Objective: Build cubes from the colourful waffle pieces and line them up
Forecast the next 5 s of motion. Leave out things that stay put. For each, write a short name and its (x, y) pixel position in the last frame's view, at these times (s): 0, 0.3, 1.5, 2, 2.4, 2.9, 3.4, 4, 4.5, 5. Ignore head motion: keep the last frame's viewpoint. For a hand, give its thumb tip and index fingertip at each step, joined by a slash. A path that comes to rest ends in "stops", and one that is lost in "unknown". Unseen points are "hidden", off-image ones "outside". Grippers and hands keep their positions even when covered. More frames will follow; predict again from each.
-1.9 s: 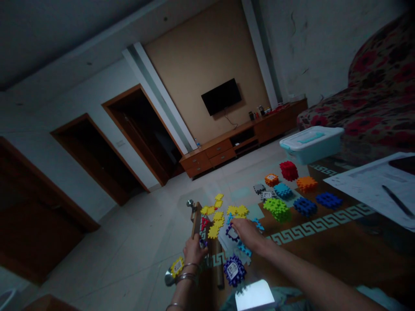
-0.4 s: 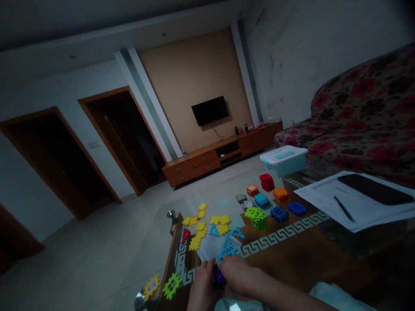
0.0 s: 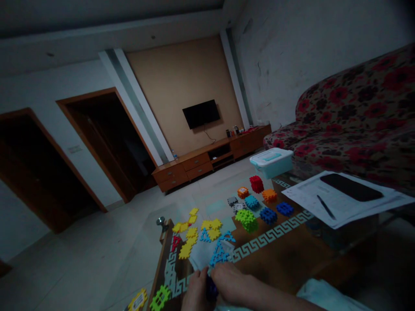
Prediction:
purple waffle piece stack: (212, 289) (212, 289) (207, 260) (218, 205) stops
yellow waffle piece: hidden hidden hidden hidden hidden hidden (224, 255) (224, 255) (224, 255) (224, 266)
yellow waffle piece: hidden hidden hidden hidden hidden hidden hidden (217, 224) (218, 236) hidden
yellow waffle piece: (185, 251) (185, 251) (185, 251) (185, 251) (185, 251) (185, 251) (190, 252) (197, 253) (198, 283) (196, 282)
left hand: (210, 301)/(208, 268) (210, 301)/(208, 269) (207, 270)/(206, 243) (221, 208)/(221, 191) unknown
right hand: (221, 293)/(214, 287) (227, 250)/(222, 253) (234, 228)/(228, 219) (228, 240)/(226, 242) (234, 244)/(227, 245) (233, 245)/(225, 246) (217, 249)/(207, 245) (221, 232)/(211, 227) (217, 246)/(215, 235) (235, 279)/(226, 259)

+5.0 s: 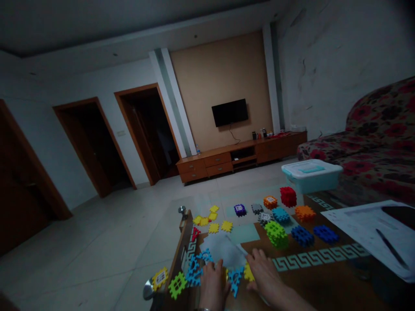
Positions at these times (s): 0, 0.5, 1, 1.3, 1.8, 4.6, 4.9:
yellow waffle piece: (250, 272) (253, 286) (249, 286) (250, 288) (251, 289) (252, 285) (247, 283)
yellow waffle piece: (215, 276) (214, 275) (212, 274) (212, 274) (223, 272) hidden hidden
light blue triangular waffle piece: (235, 279) (235, 279) (235, 279) (235, 279) (235, 279) (208, 276) hidden
left hand: (223, 287)/(221, 261) (222, 289)/(218, 256) (210, 287)/(212, 260) (213, 291)/(216, 269) (225, 286)/(224, 261) (241, 259)/(243, 259) (214, 253)/(218, 254)
right hand: (257, 289)/(247, 264) (265, 302)/(246, 276) (262, 308)/(241, 275) (261, 308)/(242, 281) (262, 305)/(242, 280) (228, 244)/(220, 226) (260, 293)/(239, 265)

